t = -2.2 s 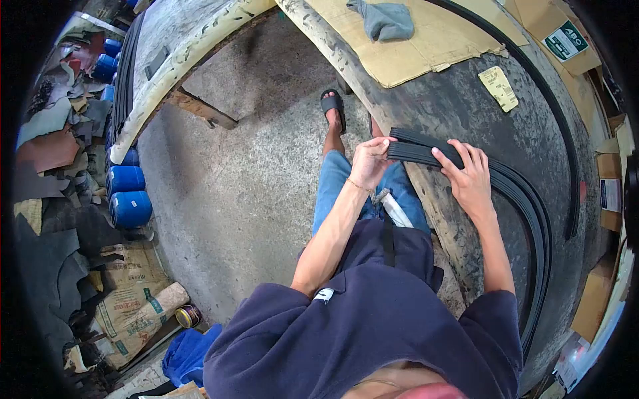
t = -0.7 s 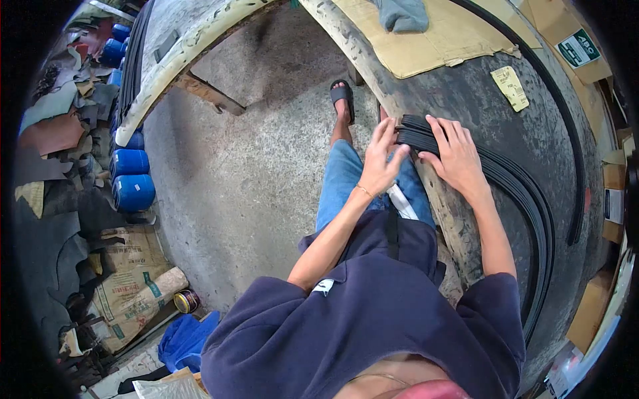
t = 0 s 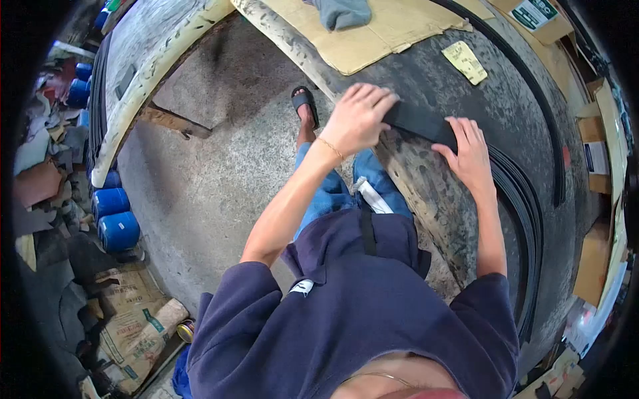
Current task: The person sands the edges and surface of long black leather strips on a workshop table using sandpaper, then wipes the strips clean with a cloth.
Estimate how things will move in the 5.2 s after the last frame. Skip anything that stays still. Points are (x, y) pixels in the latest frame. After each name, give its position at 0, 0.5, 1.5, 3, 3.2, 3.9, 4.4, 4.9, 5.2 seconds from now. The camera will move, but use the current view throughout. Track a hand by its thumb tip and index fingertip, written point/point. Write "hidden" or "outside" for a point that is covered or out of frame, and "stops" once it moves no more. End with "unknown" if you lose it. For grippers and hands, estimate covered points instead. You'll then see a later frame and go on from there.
bundle of black leather strips: (512, 180) (492, 168) (484, 162) (511, 185) (525, 202) (471, 156) (450, 138) (423, 127) (420, 126)
folded yellow-backed sandpaper: (464, 62) (464, 62) (464, 62) (464, 62) (468, 66) (356, 111) (328, 114) (344, 125) (336, 120)
left hand: (387, 129)/(395, 97) (402, 137)/(406, 104) (359, 129)/(324, 93) (462, 80)/(457, 47) (470, 82)/(474, 64) (361, 135)/(368, 108) (329, 132)/(324, 103) (339, 144)/(343, 121) (335, 137)/(336, 114)
right hand: (435, 147)/(449, 120) (410, 137)/(419, 108) (387, 138)/(394, 108) (373, 139)/(381, 109) (383, 135)/(383, 114) (378, 136)/(385, 108) (371, 134)/(379, 105) (360, 134)/(358, 104) (359, 129)/(357, 101)

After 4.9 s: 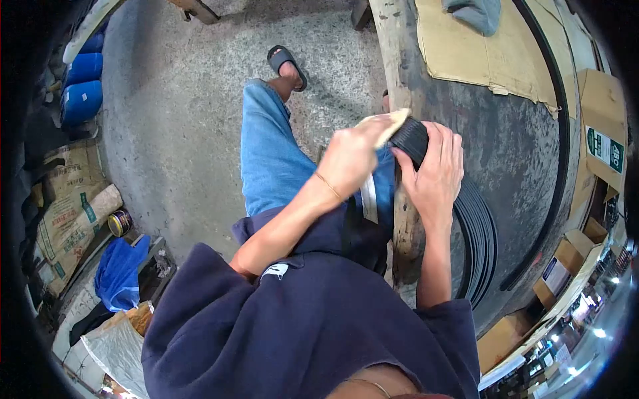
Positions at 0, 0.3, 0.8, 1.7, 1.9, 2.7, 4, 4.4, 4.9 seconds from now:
bundle of black leather strips: (470, 204) (469, 203) (470, 214) (475, 223) (475, 226) (480, 230) stops
folded yellow-backed sandpaper: (390, 129) (388, 121) (391, 124) (398, 131) (396, 117) (392, 122) (396, 112) stops
left hand: (370, 144)/(391, 123) (372, 137)/(393, 113) (367, 143)/(390, 122) (384, 147)/(414, 126) (367, 139)/(391, 117) (379, 132)/(393, 115) (394, 122)/(399, 110) stops

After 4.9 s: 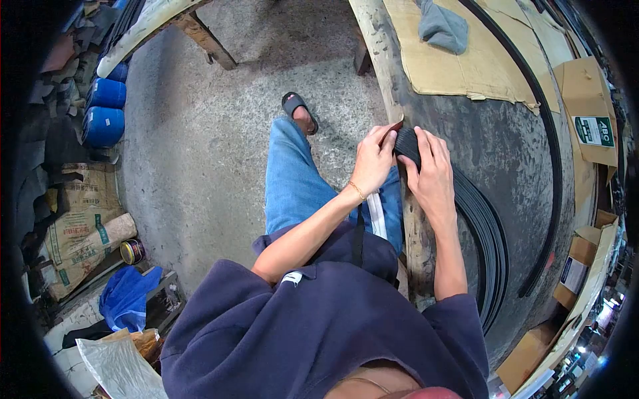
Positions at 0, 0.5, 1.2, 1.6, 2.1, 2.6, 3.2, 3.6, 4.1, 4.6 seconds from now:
bundle of black leather strips: (479, 211) (480, 211) (482, 215) (478, 209) (475, 203) (473, 210) (471, 212) (470, 206) stops
folded yellow-backed sandpaper: (393, 126) (394, 126) (377, 124) (380, 133) (390, 134) (392, 141) (384, 149) (384, 135) (376, 136) (387, 145)
left hand: (393, 133)/(397, 123) (393, 132)/(397, 124) (376, 136)/(383, 120) (381, 149)/(397, 129) (385, 145)/(393, 131) (389, 158)/(404, 140) (383, 164)/(403, 144) (372, 152)/(384, 133) (374, 152)/(385, 135) (381, 157)/(395, 137)
right hand: (406, 157)/(418, 127) (406, 158)/(418, 127) (416, 162)/(435, 139) (415, 168)/(432, 145) (414, 164)/(434, 141) (415, 165)/(432, 141) (413, 162)/(424, 136) stops

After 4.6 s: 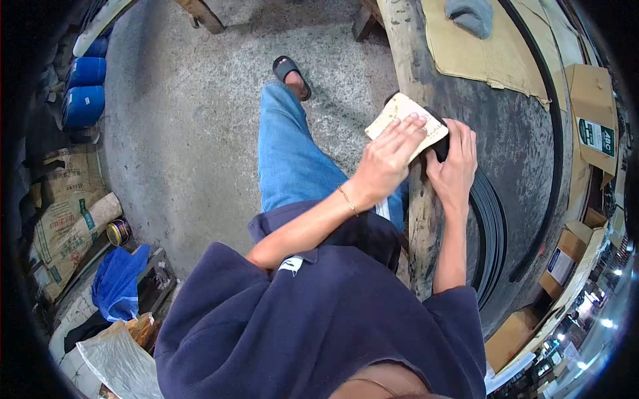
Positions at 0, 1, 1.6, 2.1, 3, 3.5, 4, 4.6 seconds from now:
bundle of black leather strips: (484, 199) (488, 203) (497, 214) (498, 217) (494, 210) (489, 194) (481, 181) (482, 182)
folded yellow-backed sandpaper: (406, 127) (432, 108) (428, 110) (419, 105) (405, 108) (420, 121) (394, 114) (416, 129)
left hand: (398, 139)/(418, 119) (429, 119)/(429, 103) (422, 129)/(423, 104) (410, 108)/(404, 105) (383, 118)/(408, 102) (400, 143)/(424, 119) (379, 135)/(393, 104) (411, 140)/(419, 123)

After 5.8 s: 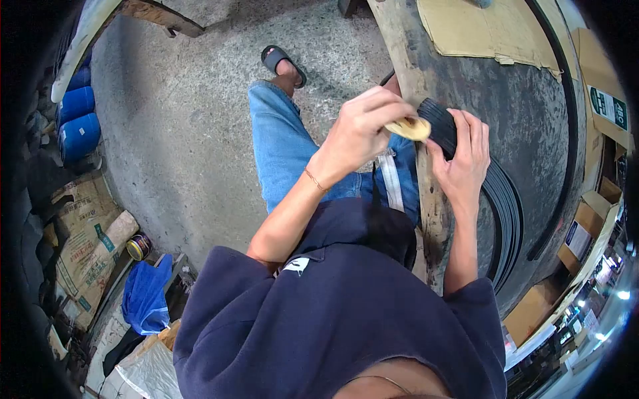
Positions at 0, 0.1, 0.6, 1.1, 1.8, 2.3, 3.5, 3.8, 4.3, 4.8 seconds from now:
folded yellow-backed sandpaper: (407, 126) (395, 116) (395, 105) (413, 110) (407, 106) (410, 104) (411, 92) (408, 86) (408, 98) (405, 95)
left hand: (384, 123)/(409, 112) (376, 119)/(395, 104) (371, 112)/(393, 92) (396, 113)/(414, 102) (390, 102)/(407, 97) (384, 97)/(401, 90) (398, 99)/(416, 88) (392, 94)/(413, 83) (391, 101)/(408, 91) (383, 102)/(406, 91)

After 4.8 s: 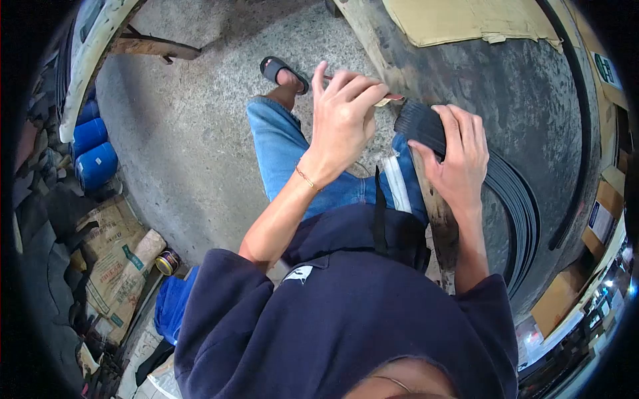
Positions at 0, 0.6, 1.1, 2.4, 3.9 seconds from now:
folded yellow-backed sandpaper: (385, 99) (386, 98) (404, 108) (395, 103) (395, 109)
left hand: (365, 109)/(385, 94) (369, 97)/(379, 93) (380, 113)/(396, 102) (369, 104)/(387, 99) (374, 108)/(391, 103)

